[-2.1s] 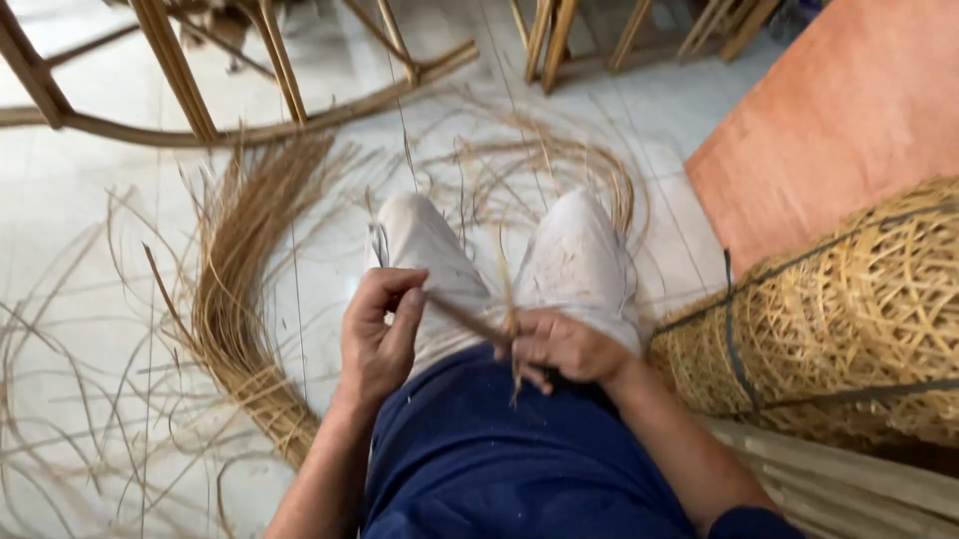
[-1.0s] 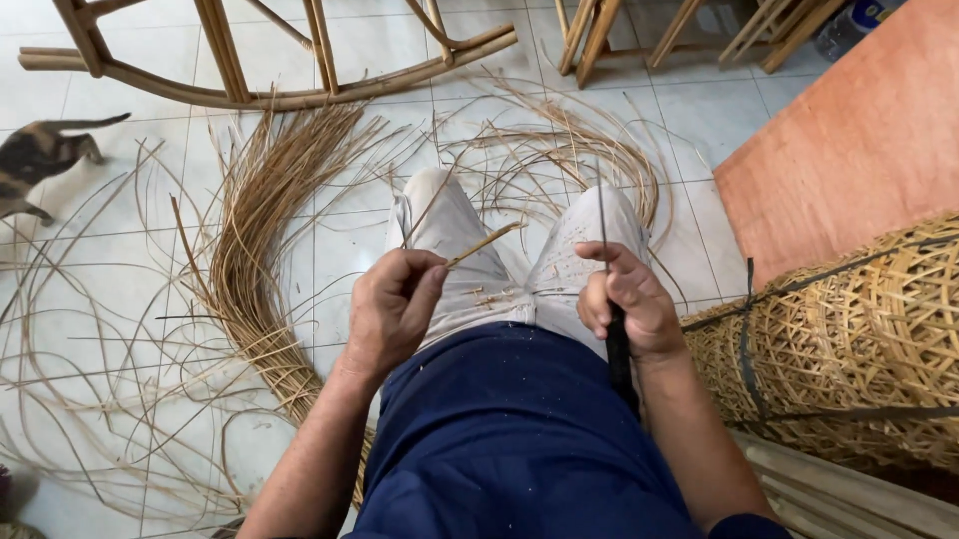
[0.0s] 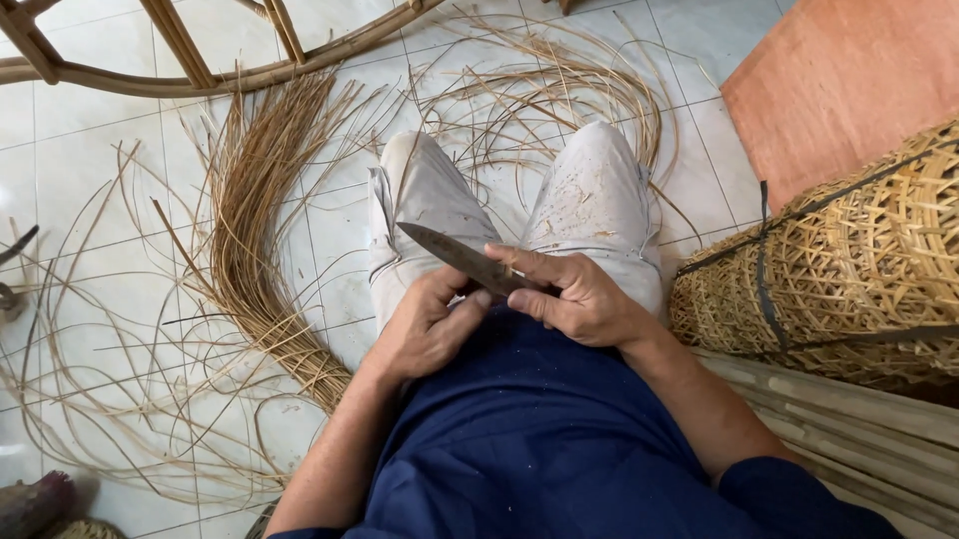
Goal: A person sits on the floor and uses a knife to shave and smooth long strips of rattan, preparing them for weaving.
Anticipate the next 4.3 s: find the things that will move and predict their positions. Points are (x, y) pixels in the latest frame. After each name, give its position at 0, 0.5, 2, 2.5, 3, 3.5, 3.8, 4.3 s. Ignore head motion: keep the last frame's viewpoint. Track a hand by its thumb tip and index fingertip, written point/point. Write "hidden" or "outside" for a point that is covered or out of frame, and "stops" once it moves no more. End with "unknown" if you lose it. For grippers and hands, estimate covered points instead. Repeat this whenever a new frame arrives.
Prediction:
black-handled knife: (494, 275) (489, 287) (543, 237) (487, 221) (625, 106) (591, 172) (548, 169) (630, 173)
long thin rattan strip: (462, 292) (429, 252) (399, 266) (474, 261) (565, 141) (557, 182) (528, 189) (431, 239)
left hand: (496, 286)/(510, 289) (497, 284)/(498, 287) (468, 318)/(486, 318) (572, 382)/(590, 356) (358, 310)/(378, 309) (268, 410)/(259, 399) (387, 291)/(359, 226) (270, 323)/(273, 308)
right hand: (514, 300)/(491, 247) (501, 308)/(473, 256) (517, 244)/(503, 251) (480, 246)/(429, 227) (604, 88)/(591, 62) (577, 145)/(562, 145) (519, 164)/(510, 170) (610, 159)/(606, 150)

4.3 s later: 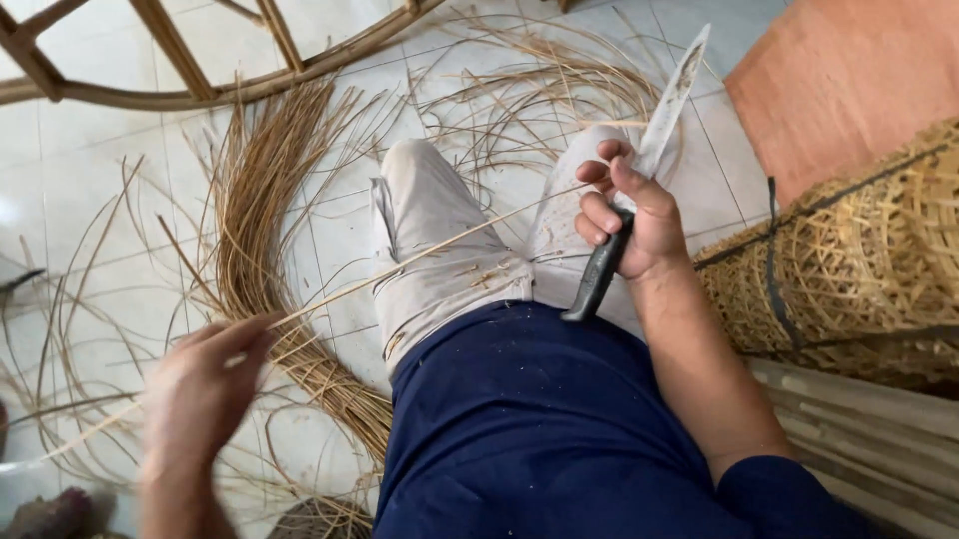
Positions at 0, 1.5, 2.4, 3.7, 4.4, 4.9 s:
black-handled knife: (637, 180) (558, 198) (516, 227) (567, 209) (613, 231) (570, 203)
long thin rattan strip: (435, 250) (483, 226) (501, 244) (581, 276) (536, 265) (555, 267)
left hand: (274, 338)/(277, 321) (454, 273)/(463, 255) (445, 247)/(453, 256) unknown
right hand: (615, 166)/(611, 156) (513, 224)/(501, 207) (493, 263)/(497, 266) (534, 238)/(536, 250) (597, 295)/(575, 302) (560, 253)/(550, 260)

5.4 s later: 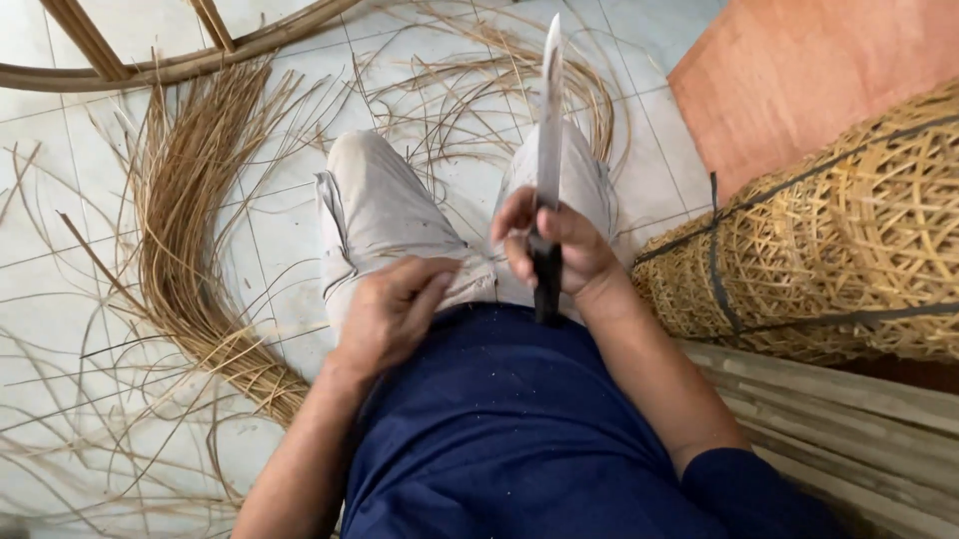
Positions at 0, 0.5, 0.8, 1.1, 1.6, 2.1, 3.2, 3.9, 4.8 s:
black-handled knife: (548, 187) (544, 193) (542, 208) (523, 208) (478, 265) (508, 256) (657, 151) (641, 172) (477, 266)
long thin rattan strip: (479, 255) (460, 278) (475, 265) (475, 266) (453, 270) (467, 287) (435, 289) (437, 286) (449, 272)
left hand: (451, 281)/(463, 267) (416, 325)/(426, 328) (408, 342)/(422, 343) (448, 310)/(451, 296) (438, 279)/(445, 274) (446, 309)/(450, 303) (400, 319)/(404, 318) (406, 316)/(408, 316) (433, 289)/(437, 293)
right hand: (538, 219)/(506, 218) (509, 222)/(500, 201) (504, 226)/(500, 216) (489, 237)/(486, 219) (503, 293)/(467, 242) (526, 280)/(498, 238) (643, 171)/(633, 104) (627, 173)/(618, 118) (504, 286)/(472, 246)

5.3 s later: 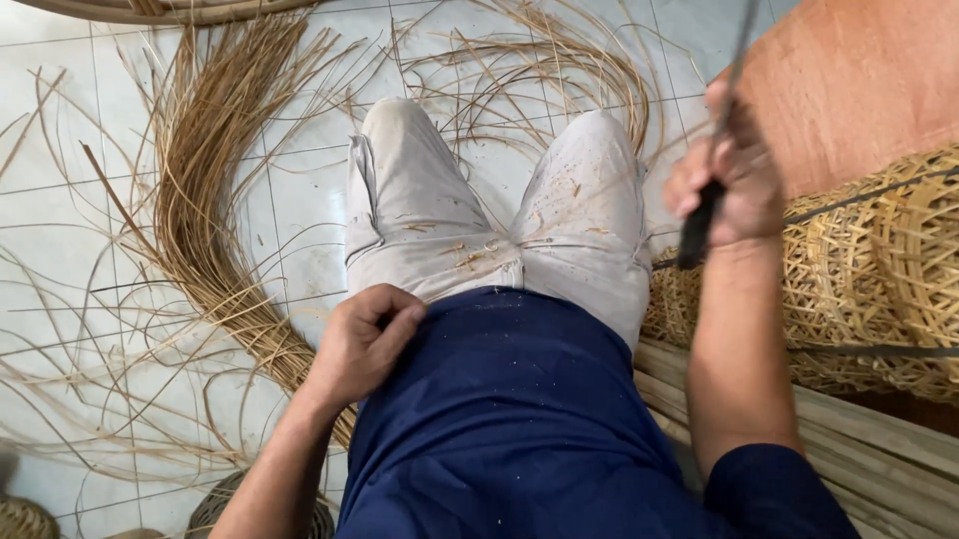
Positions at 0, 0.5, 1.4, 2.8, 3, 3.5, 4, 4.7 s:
black-handled knife: (719, 142) (487, 276) (518, 264) (511, 275) (572, 255) (594, 265) (547, 230) (580, 249)
long thin rattan strip: (457, 286) (488, 261) (488, 266) (499, 269) (494, 274) (476, 231) (487, 254) (477, 246)
left hand: (422, 307)/(423, 313) (474, 270)/(473, 280) (480, 268)/(482, 264) (474, 283)/(474, 284) (465, 298)/(464, 299) (440, 265)/(441, 267) (462, 274)/(459, 276) (440, 285)/(436, 284)
right hand: (704, 162)/(703, 90) (518, 296)/(484, 243) (550, 290)/(523, 234) (541, 297)/(504, 243) (572, 258)/(547, 215) (599, 289)/(566, 223) (552, 258)/(528, 205) (586, 246)/(551, 198)

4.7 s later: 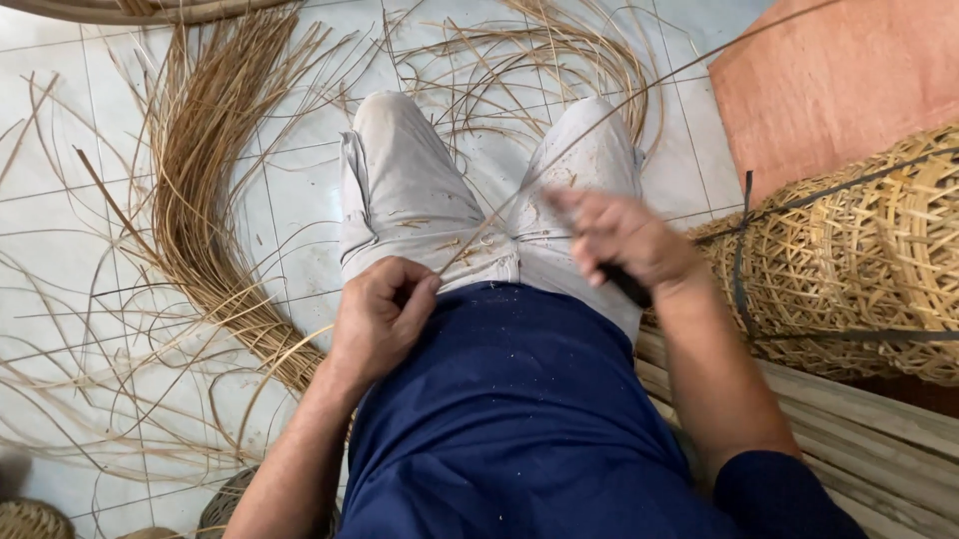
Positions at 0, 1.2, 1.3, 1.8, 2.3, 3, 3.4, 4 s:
black-handled knife: (577, 240) (492, 269) (503, 251) (547, 250) (528, 220) (565, 209) (553, 242) (513, 254)
long thin rattan strip: (472, 240) (477, 273) (488, 267) (480, 245) (488, 239) (485, 242) (479, 261) (488, 269)
left hand: (436, 280)/(432, 279) (466, 280)/(463, 276) (471, 285)/(465, 281) (445, 284)/(442, 283) (441, 269)/(440, 259) (452, 278)/(455, 278) (455, 297)/(450, 293) (468, 293)/(460, 301)
right hand: (583, 236)/(547, 188) (524, 293)/(494, 243) (531, 280)/(509, 240) (554, 252)/(526, 197) (544, 247)/(520, 208) (559, 220)/(536, 180) (550, 242)/(526, 190) (533, 273)/(499, 235)

